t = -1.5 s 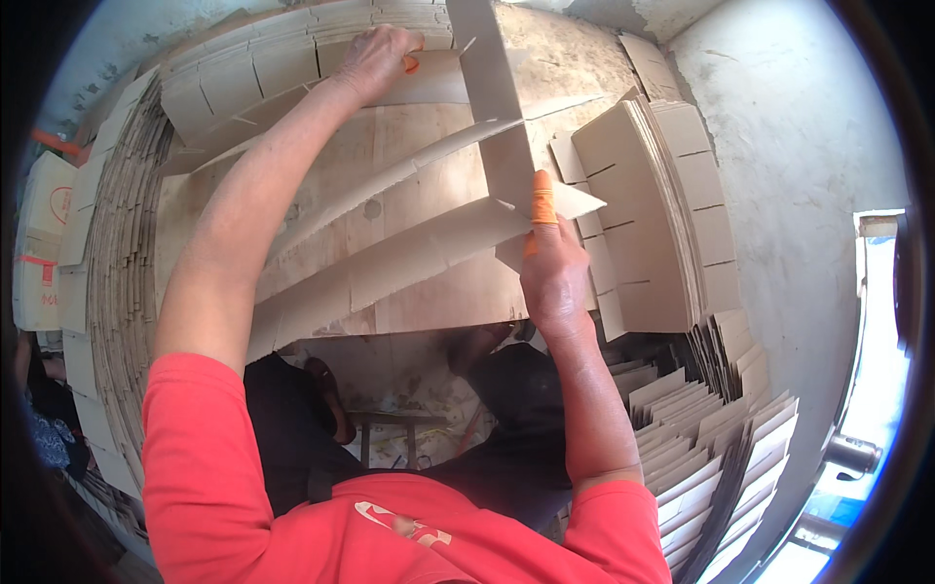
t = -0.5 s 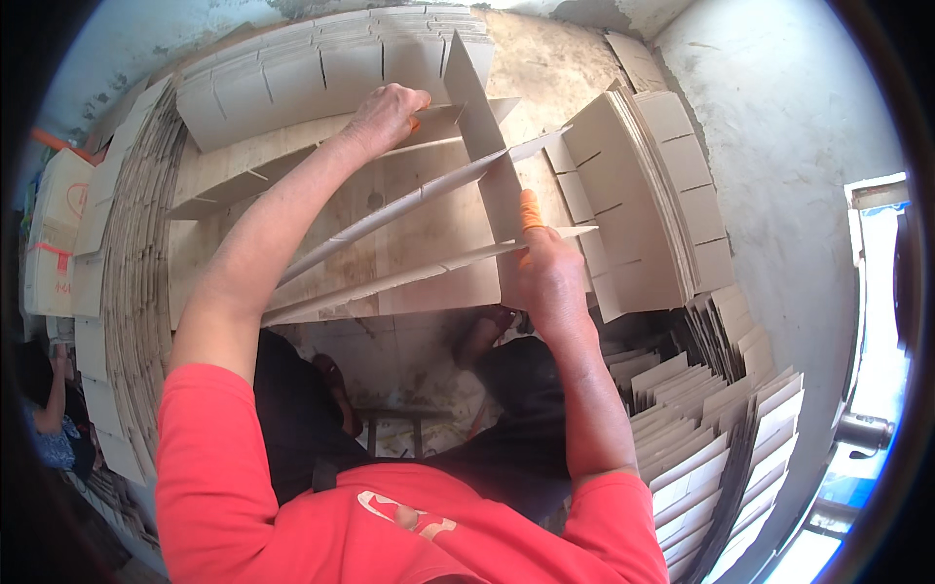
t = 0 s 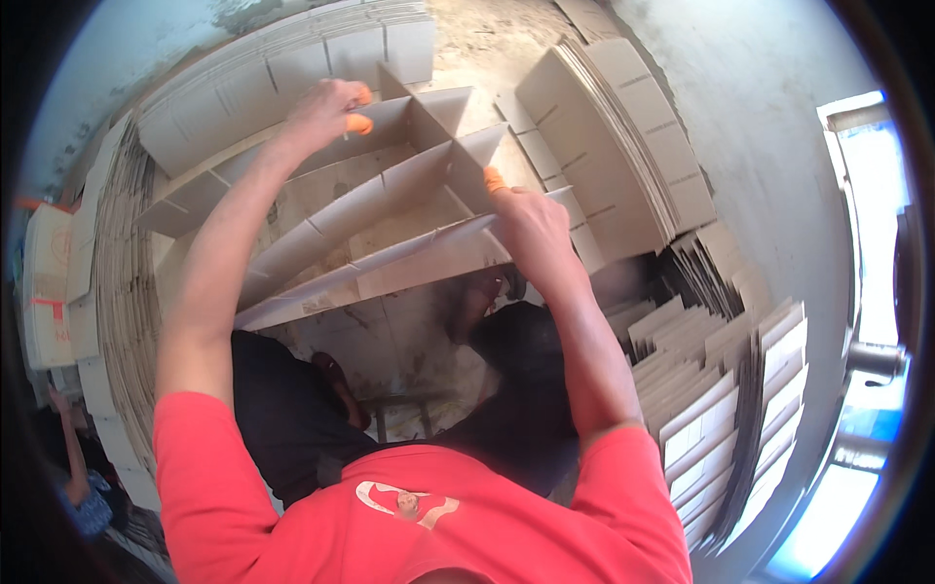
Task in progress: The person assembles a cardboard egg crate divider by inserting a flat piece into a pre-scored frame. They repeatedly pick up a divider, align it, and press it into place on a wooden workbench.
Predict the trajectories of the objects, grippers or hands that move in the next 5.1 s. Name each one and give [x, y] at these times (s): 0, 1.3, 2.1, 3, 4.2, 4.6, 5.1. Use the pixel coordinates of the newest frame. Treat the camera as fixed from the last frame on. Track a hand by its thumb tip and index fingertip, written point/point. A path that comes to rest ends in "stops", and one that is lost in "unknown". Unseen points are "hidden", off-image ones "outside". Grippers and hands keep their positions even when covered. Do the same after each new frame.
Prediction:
long slotted cardboard strip: [394, 267] [372, 244] [370, 249] [352, 262] stops
long slotted cardboard strip: [365, 204] [287, 217] [287, 217] [295, 218] [307, 201] stops
long slotted cardboard strip: [321, 146] [274, 162] stops
short slotted cardboard divider: [450, 153] hidden hidden hidden [465, 180] stops
short slotted cardboard divider: [596, 146] [497, 136] [433, 157] [397, 177] [395, 207] stops
short slotted cardboard divider: hidden hidden [562, 131] [562, 131] [581, 138] [581, 135] [591, 142]
left hand: [361, 129]/[360, 106] [350, 270]/[335, 242] [350, 257]/[344, 248] [324, 180]/[306, 161] outside outside unknown
right hand: [513, 214]/[493, 169] [558, 180]/[574, 111] [492, 175]/[485, 107] [459, 206]/[429, 153] [607, 189]/[619, 162] [625, 183]/[631, 168] [642, 168]/[649, 163]

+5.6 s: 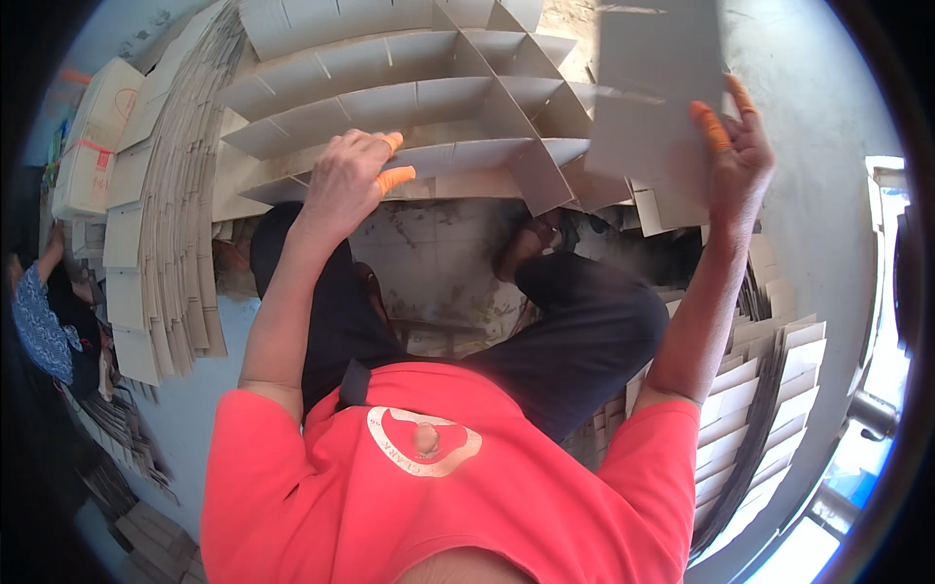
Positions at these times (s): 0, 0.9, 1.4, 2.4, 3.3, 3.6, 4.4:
long slotted cardboard strip: [424, 161] [433, 167] [438, 162] [445, 167] [388, 168] stops
short slotted cardboard divider: [657, 95] [432, 83] [419, 86] [435, 106] stops
short slotted cardboard divider: hidden [646, 114] [646, 114] [676, 106] [346, 91] [349, 100] [347, 104]
left hand: [403, 171]/[398, 140] [406, 158]/[405, 160] [417, 152]/[414, 141] [398, 168]/[390, 132] [345, 163]/[343, 156] stops
right hand: [699, 105]/[717, 79] [502, 105]/[483, 70] [472, 135]/[464, 125] [697, 133]/[711, 146] [415, 84]/[409, 36] [408, 93]/[395, 53] [395, 87]/[375, 74]

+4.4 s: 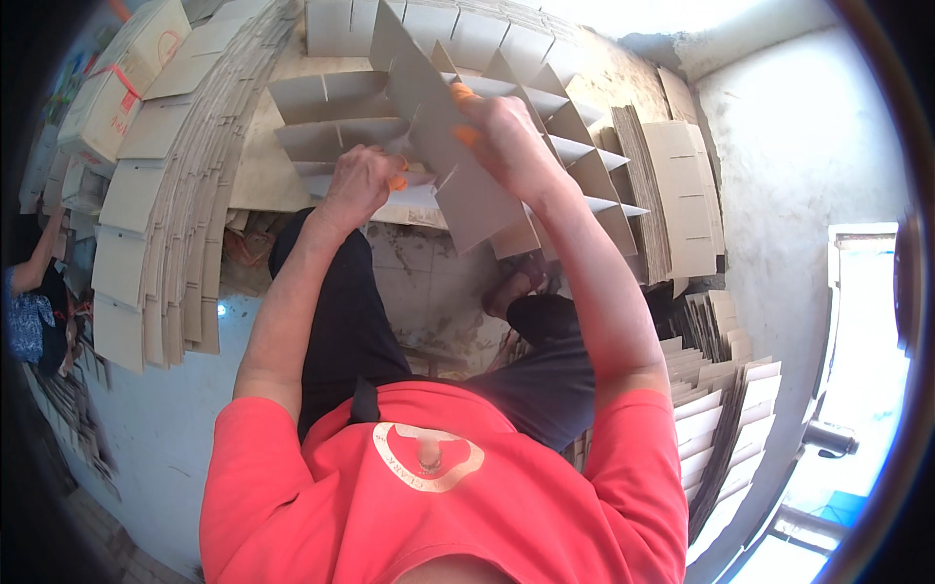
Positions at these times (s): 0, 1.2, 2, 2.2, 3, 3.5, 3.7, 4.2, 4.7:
long slotted cardboard strip: [424, 193] [486, 191] [512, 189] [513, 190] [459, 184] [369, 182] [365, 184] [365, 183] [478, 179]
short slotted cardboard divider: hidden hidden [655, 195] [649, 194] [659, 135] [391, 107] [369, 107] [356, 103] [357, 109]
left hand: [397, 177]/[397, 168] [395, 176]/[394, 164] [389, 174]/[391, 164] [390, 175]/[392, 165] [353, 182]/[354, 138] [340, 173]/[340, 156] [343, 172]/[343, 158] [345, 166]/[344, 154] [349, 162]/[350, 149]
right hand: [479, 127]/[462, 109] [645, 206]/[666, 173] [674, 251]/[695, 216] [667, 249]/[694, 230] [667, 176]/[694, 156] [443, 162]/[455, 99] [419, 163]/[426, 102] [401, 153]/[404, 108] [395, 166]/[389, 124]

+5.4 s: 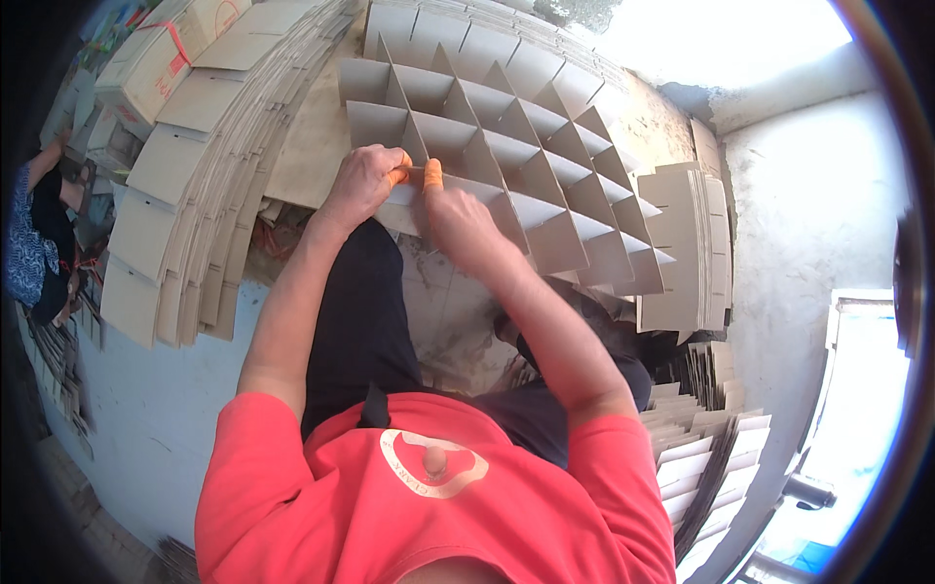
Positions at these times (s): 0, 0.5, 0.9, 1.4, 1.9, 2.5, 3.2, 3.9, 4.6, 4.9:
long slotted cardboard strip: [504, 212] [506, 203] [489, 170] [169, 92] [240, 68] hidden hidden hidden hidden hidden
short slotted cardboard divider: [581, 187] [563, 175] hidden hidden hidden hidden hidden hidden hidden hidden
short slotted cardboard divider: [412, 139] [420, 161] hidden hidden hidden hidden hidden hidden hidden hidden
short slotted cardboard divider: [672, 241] [672, 241] [672, 241] [672, 241] [679, 241] [682, 237] [699, 158] [673, 141] [657, 129] [654, 129]
long slotted cardboard strip: hidden hidden hidden hidden hidden hidden [506, 61] [522, 105] [543, 147] [538, 163]
stack of long slotted cardboard strips: [489, 47] [489, 47] [489, 47] [489, 47] [489, 47] [489, 47] [489, 47] [489, 47] [493, 69] [487, 65]
left hand: [406, 174]/[406, 163] [409, 150]/[450, 104] [443, 128]/[455, 110] [180, 126]/[176, 96] [249, 121]/[251, 95] [455, 127]/[451, 108] [554, 71]/[565, 58] [576, 130]/[584, 130] [538, 111]/[579, 79] [520, 91]/[564, 59]
right hand: [443, 216]/[440, 195] [569, 137]/[607, 130] [542, 186]/[553, 183] [668, 230]/[683, 213] [677, 278]/[703, 273] [688, 271]/[701, 285] [688, 199]/[688, 202] [656, 179]/[675, 159] [628, 175]/[638, 167] [631, 180]/[643, 170]

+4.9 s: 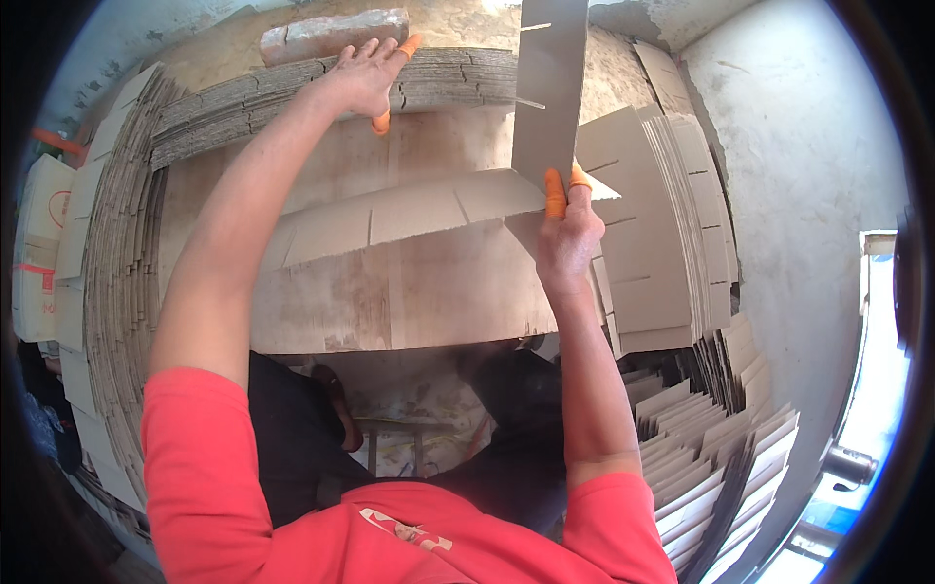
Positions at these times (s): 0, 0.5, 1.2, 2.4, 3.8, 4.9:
short slotted cardboard divider: [548, 102] [586, 94] [560, 116] [576, 148] [547, 136] [555, 185]
long slotted cardboard strip: [402, 212] [425, 231] [427, 247] [437, 280] [432, 291] [438, 321]
long slotted cardboard strip: hidden [341, 120] [336, 115] [364, 150] [433, 215] [441, 241]
long slotted cardboard strip: hidden hidden hidden [339, 105] [331, 113] [335, 156]
left hand: [372, 104]/[414, 35] [374, 92]/[414, 15] [428, 90]/[433, 70] [470, 131]/[478, 130] [438, 82]/[443, 63] [452, 115]/[455, 101]
right hand: [551, 181]/[565, 161] [591, 178]/[602, 161] [559, 189]/[589, 154] [570, 241]/[598, 178] [562, 259]/[583, 199] [578, 291]/[593, 221]

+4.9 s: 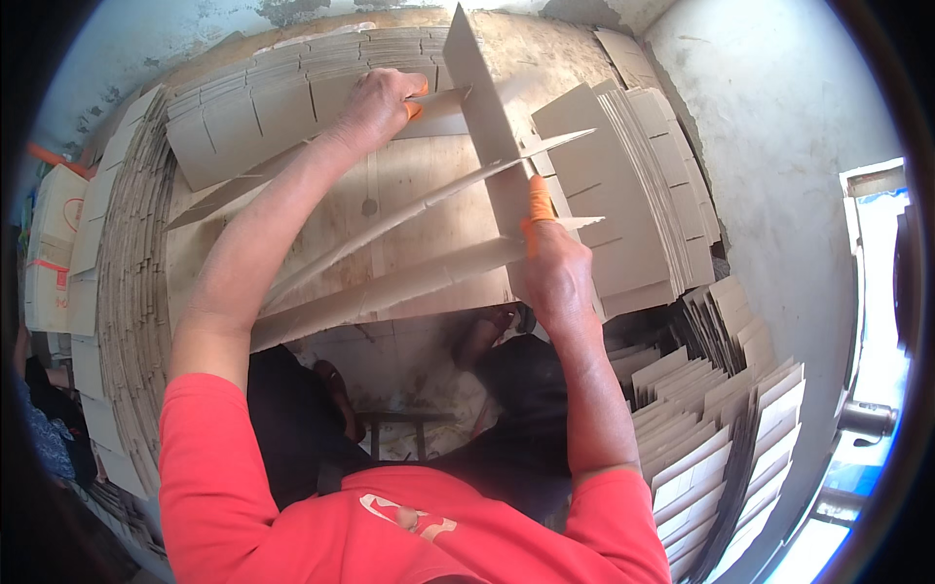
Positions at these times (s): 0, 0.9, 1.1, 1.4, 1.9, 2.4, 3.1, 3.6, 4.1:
short slotted cardboard divider: [497, 146] [505, 220] stops
long slotted cardboard strip: [409, 280] [413, 294] [413, 294] [390, 271] [372, 282] [374, 283] [363, 283] stops
long slotted cardboard strip: [409, 212] [324, 231] stops
long slotted cardboard strip: [314, 149] [329, 194] [329, 194] [329, 194] [329, 194] [329, 194] [329, 194] [287, 189] [295, 186]
short slotted cardboard divider: [606, 197] [606, 197] [613, 197] [691, 164] [467, 209] [480, 209] [454, 216] [417, 208] [417, 204]
left hand: [412, 107]/[414, 94] [319, 220]/[307, 169] [334, 315]/[321, 262] [319, 288]/[315, 273] [336, 292]/[334, 281] [350, 294]/[346, 270] [336, 212]/[330, 188] [322, 163]/[324, 150] [322, 156]/[317, 151]
right hand: [542, 247]/[541, 177] [639, 233]/[660, 222] [642, 237]/[664, 228] [691, 211]/[708, 210] [553, 263]/[561, 195] [552, 246]/[555, 180] [536, 253]/[530, 197] [496, 267]/[479, 211] [502, 272]/[482, 216]

